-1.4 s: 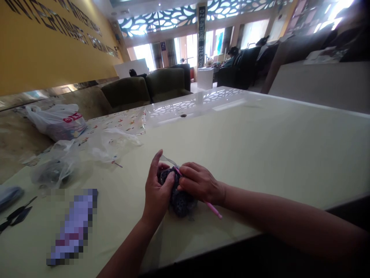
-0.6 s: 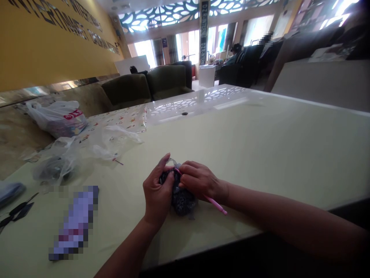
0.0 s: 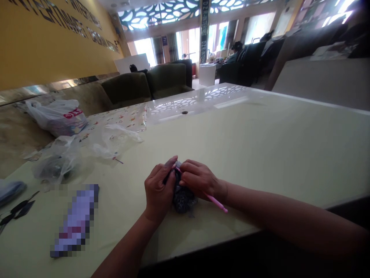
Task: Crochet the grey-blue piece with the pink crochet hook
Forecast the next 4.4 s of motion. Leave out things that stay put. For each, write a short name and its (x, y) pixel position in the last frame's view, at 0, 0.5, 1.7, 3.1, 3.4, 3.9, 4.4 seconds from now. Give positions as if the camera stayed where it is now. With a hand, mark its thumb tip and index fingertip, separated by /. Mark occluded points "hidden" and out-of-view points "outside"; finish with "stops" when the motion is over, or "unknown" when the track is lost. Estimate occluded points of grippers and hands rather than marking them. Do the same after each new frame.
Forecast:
pink crochet hook: (201, 189) (202, 185) (206, 173) (198, 185) (204, 179) (197, 185) (199, 188)
left hand: (173, 171)/(177, 157) (177, 171)/(175, 155) (172, 167)/(162, 150) (180, 175)/(173, 153) (177, 175)/(173, 155) (178, 174)/(174, 157) (177, 176)/(178, 162)
right hand: (181, 183)/(190, 187) (181, 177)/(187, 180) (187, 171)/(191, 178) (181, 170)/(183, 174) (187, 170)/(186, 173) (181, 170)/(180, 174) (183, 171)/(184, 176)

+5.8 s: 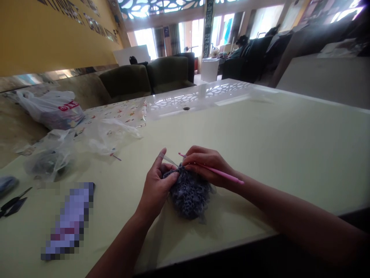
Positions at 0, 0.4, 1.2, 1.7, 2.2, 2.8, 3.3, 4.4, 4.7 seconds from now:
grey-blue crochet piece: (189, 193) (189, 195) (165, 192) (152, 188) (147, 187) (163, 183) (166, 190) (168, 192) (168, 193)
pink crochet hook: (211, 168) (203, 174) (178, 165) (163, 172) (157, 172) (168, 162) (173, 164) stops
small purple stitch marker: (117, 157) (117, 157) (117, 157) (117, 157) (129, 151) (157, 137) (159, 171) (161, 174) (162, 173)
left hand: (180, 171)/(166, 150) (178, 170)/(169, 153) (152, 152)/(155, 160) (143, 152)/(146, 159) (137, 153)/(142, 160) (149, 152)/(151, 158) (153, 155)/(155, 160) stops
right hand: (186, 167)/(183, 167) (183, 169)/(180, 168) (162, 167)/(156, 156) (140, 149)/(140, 150) unknown

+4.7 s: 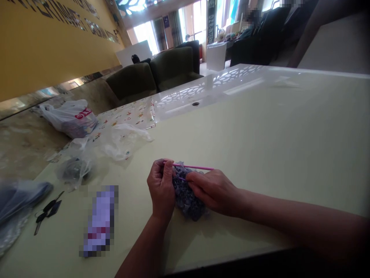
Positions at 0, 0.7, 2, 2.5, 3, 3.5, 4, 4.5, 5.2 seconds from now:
grey-blue crochet piece: (188, 197) (189, 198) (190, 199) (192, 198) (191, 201) (196, 199) (197, 198) (196, 191) (196, 190)
pink crochet hook: (193, 167) (192, 167) (191, 169) (189, 166) (193, 170) (199, 154) stops
small purple stitch marker: (182, 178) (181, 182) (181, 184) (185, 181) (182, 182) (187, 172) (189, 170) (187, 166) (187, 166)
left hand: (170, 160)/(172, 165) (172, 162)/(173, 166) (172, 163)/(174, 166) (172, 166)/(174, 166) (174, 164)/(176, 166) (178, 166)/(181, 168) (186, 173)/(186, 172) (186, 167)/(185, 167) (186, 169)/(182, 167)
right hand: (192, 184)/(191, 188) (192, 185)/(187, 188) (191, 184)/(186, 189) (192, 183)/(189, 187) (191, 184)/(190, 189) (193, 175)/(194, 181) (195, 174)/(193, 178) (194, 170)/(189, 171) (192, 167)/(189, 172)

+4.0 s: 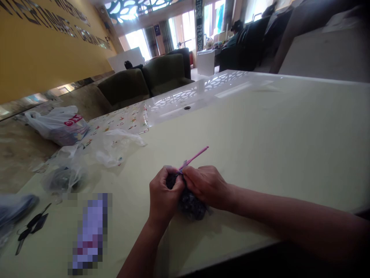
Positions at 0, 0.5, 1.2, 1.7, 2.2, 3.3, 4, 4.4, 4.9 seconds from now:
grey-blue crochet piece: (191, 201) (189, 194) (189, 193) (191, 195) (190, 190) (188, 190) (189, 192) (190, 194) (189, 191)
right hand: (188, 177)/(186, 181) (186, 173)/(182, 174) (185, 170)/(182, 175) (185, 171)/(183, 174) (189, 171)/(189, 177) (189, 173)/(188, 178) (188, 175)/(187, 178) (184, 170)/(187, 175) (186, 171)/(187, 177)

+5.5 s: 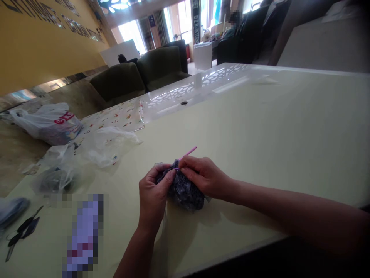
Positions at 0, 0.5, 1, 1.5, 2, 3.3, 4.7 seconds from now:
grey-blue crochet piece: (186, 190) (186, 191) (186, 192) (186, 193) (187, 194) (178, 194) (185, 194)
pink crochet hook: (187, 155) (187, 155) (186, 155) (188, 156) (188, 157) (186, 152) (207, 161)
left hand: (175, 169)/(172, 167) (176, 171)/(172, 168) (175, 171)/(172, 169) (176, 171)/(172, 169) (176, 172)/(174, 170) (163, 170)/(164, 171) (170, 167)/(173, 167)
right hand: (183, 170)/(184, 176) (181, 169)/(181, 175) (182, 171)/(183, 176) (182, 169)/(182, 176) (182, 171)/(182, 177) (182, 159)/(175, 161) (188, 160)/(185, 171)

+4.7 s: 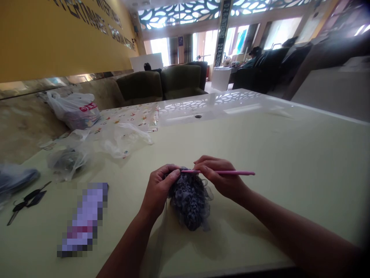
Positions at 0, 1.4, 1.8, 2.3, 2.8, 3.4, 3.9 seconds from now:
grey-blue crochet piece: (190, 198) (190, 202) (190, 205) (190, 204) (190, 204) (191, 206) (191, 209)
pink crochet hook: (217, 172) (212, 200) (207, 204) (205, 203) (206, 204) (207, 204) (207, 207)
left hand: (180, 170)/(182, 171) (179, 171)/(180, 176) (179, 174)/(176, 177) (180, 176)/(178, 176) (181, 174)/(179, 176) (184, 176)/(181, 175) (186, 176)/(183, 177)
right hand: (199, 167)/(194, 177) (190, 182)/(197, 188) (188, 188)/(194, 193) stops

